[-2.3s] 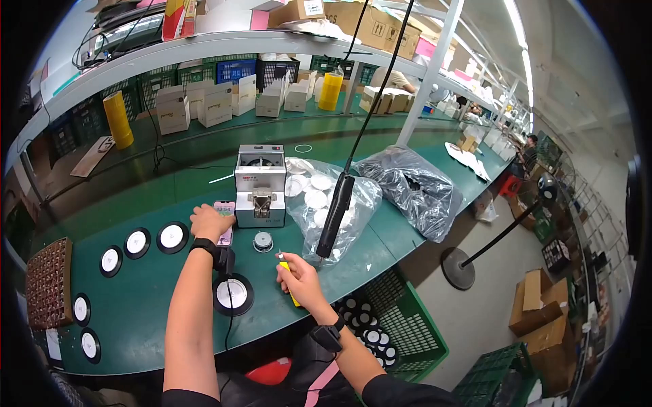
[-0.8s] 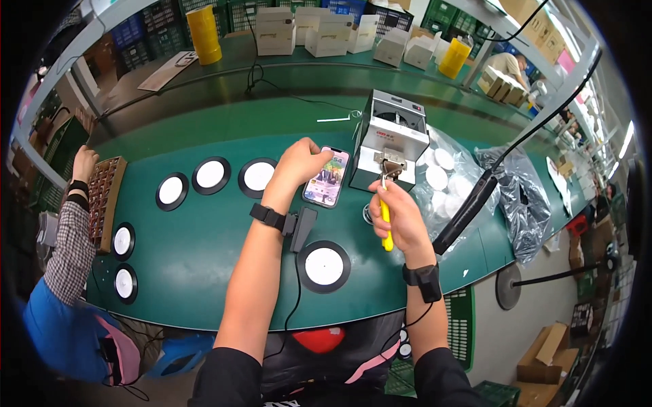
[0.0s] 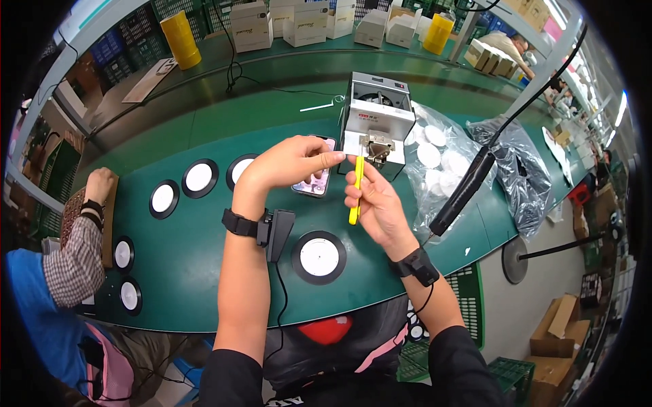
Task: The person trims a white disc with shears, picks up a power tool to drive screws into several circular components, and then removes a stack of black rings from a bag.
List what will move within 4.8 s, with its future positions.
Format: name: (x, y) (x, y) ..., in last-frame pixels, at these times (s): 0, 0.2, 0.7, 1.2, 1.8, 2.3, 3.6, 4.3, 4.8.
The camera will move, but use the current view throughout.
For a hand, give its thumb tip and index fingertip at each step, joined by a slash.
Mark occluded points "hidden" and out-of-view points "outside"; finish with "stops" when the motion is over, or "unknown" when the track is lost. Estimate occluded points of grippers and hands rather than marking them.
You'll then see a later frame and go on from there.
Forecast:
yellow utility knife: (358, 186) (349, 189) (351, 196) (350, 216) (363, 211) (364, 210) (336, 194) outside outside
left hand: (342, 155)/(326, 169) (346, 150)/(336, 161) (359, 163)/(341, 171) (365, 190)/(354, 199) (369, 177)/(361, 188) (377, 171)/(368, 182) (320, 164)/(315, 167) (313, 164)/(311, 160) (281, 149)/(278, 148)
right hand: (364, 182)/(352, 156) (359, 190)/(341, 164) (359, 182)/(341, 179) (374, 180)/(335, 201) (374, 179)/(358, 194) (379, 177)/(360, 201) (337, 195)/(331, 196) outside outside

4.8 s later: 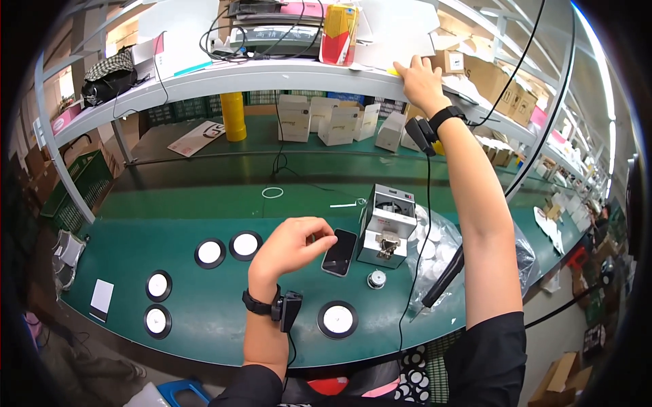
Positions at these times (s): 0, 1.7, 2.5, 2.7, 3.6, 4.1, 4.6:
yellow utility knife: (392, 71) (412, 79) stops
left hand: (333, 239)/(328, 238) (345, 254)/(324, 238) (343, 256)/(321, 240) (350, 252)/(329, 237) (341, 256)/(317, 240) (335, 257)/(316, 239) (344, 248)/(325, 231)
right hand: (406, 78)/(399, 65) (429, 303)/(432, 302) stops

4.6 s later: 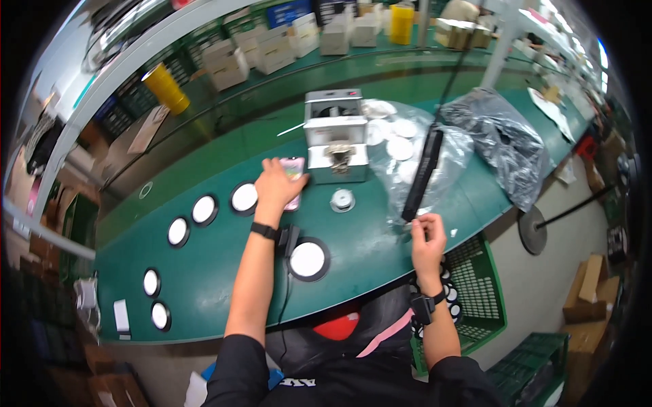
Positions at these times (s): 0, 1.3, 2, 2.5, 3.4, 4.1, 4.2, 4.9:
black electric screwdriver: (423, 174) (417, 175) (421, 177) (408, 190) (349, 109) (367, 231) (364, 226) (373, 153)
black-rimmed white disc: (308, 258) (308, 258) (304, 262) (324, 257) (326, 253) (329, 255) stops
left hand: (300, 177)/(275, 166) (294, 188)/(267, 186) (323, 285)/(318, 260) (323, 284)/(332, 268) (328, 280)/(337, 256) (328, 277)/(322, 242) (328, 277)/(322, 242) (319, 270)/(324, 239)
right hand: (414, 221)/(416, 220) (406, 219)/(412, 218) (407, 174)/(414, 165) (385, 180)/(394, 164) (329, 97)/(336, 94) (352, 223)/(357, 211) (349, 220)/(355, 210) (354, 132)/(357, 118)

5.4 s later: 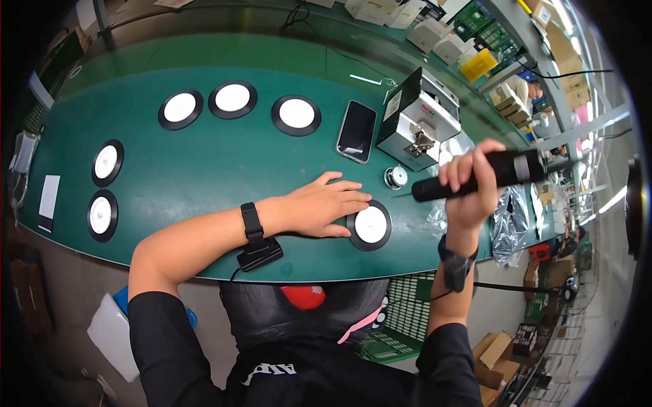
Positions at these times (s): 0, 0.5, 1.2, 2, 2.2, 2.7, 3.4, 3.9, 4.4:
black electric screwdriver: (481, 175) (457, 195) (455, 194) (451, 188) (450, 184) (489, 152) (449, 214) (433, 207) (437, 216)
right hand: (479, 153)/(481, 145) (447, 175)/(454, 167) (445, 176)/(451, 168) (443, 171)/(449, 165) (439, 168)/(446, 163) (487, 128)/(490, 124) (445, 202)/(450, 184) (415, 199)/(422, 183) (423, 207)/(431, 187)

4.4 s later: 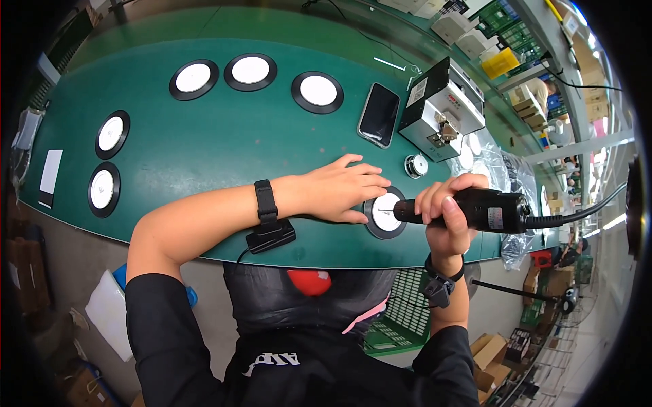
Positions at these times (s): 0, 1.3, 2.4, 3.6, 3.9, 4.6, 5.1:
black electric screwdriver: (461, 211) (480, 237) (462, 211) (530, 129) (511, 113) (473, 244) (467, 233)
left hand: (361, 220)/(383, 192) (376, 213)/(373, 209) (363, 226)/(383, 194) (363, 224)/(383, 193) (364, 224)/(385, 189) (363, 223)/(378, 196) (364, 224)/(376, 203)
right hand: (448, 200)/(457, 180) (504, 238)/(503, 217) (460, 196)/(465, 180) (530, 99)/(530, 97) (507, 88)/(507, 87) (474, 241)/(479, 219) (449, 225)/(457, 219)

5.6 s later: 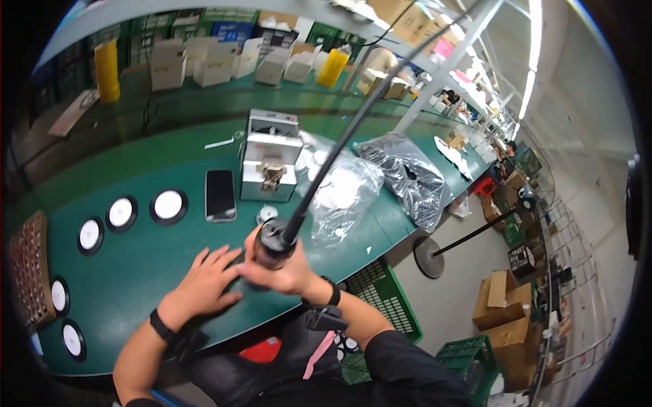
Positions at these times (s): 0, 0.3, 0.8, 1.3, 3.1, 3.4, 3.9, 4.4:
black electric screwdriver: (273, 247) (293, 261) (427, 327) (392, 315) (290, 132) (319, 224) (320, 225) (314, 223)
black-rimmed white disc: (168, 206) (168, 206) (168, 206) (168, 206) (246, 281) (260, 268) (263, 271) hidden
black-rimmed white disc: (121, 213) (121, 213) (121, 213) (123, 210) (197, 276) (215, 267) (217, 268) hidden
black-rimmed white disc: (90, 235) (90, 235) (90, 235) (86, 239) (150, 284) stops
left hand: (241, 301)/(243, 270) (257, 322)/(252, 289) (316, 327)/(324, 290) (115, 200)/(91, 201) (260, 323)/(244, 290) (276, 308)/(258, 280) (275, 309)/(253, 284) unknown
right hand: (241, 270)/(249, 253) (258, 282)/(264, 269) (419, 348)/(416, 318) (394, 314)/(383, 295) (273, 118)/(278, 117) (297, 222)/(299, 203) (300, 225)/(300, 207) (291, 218)/(294, 206)

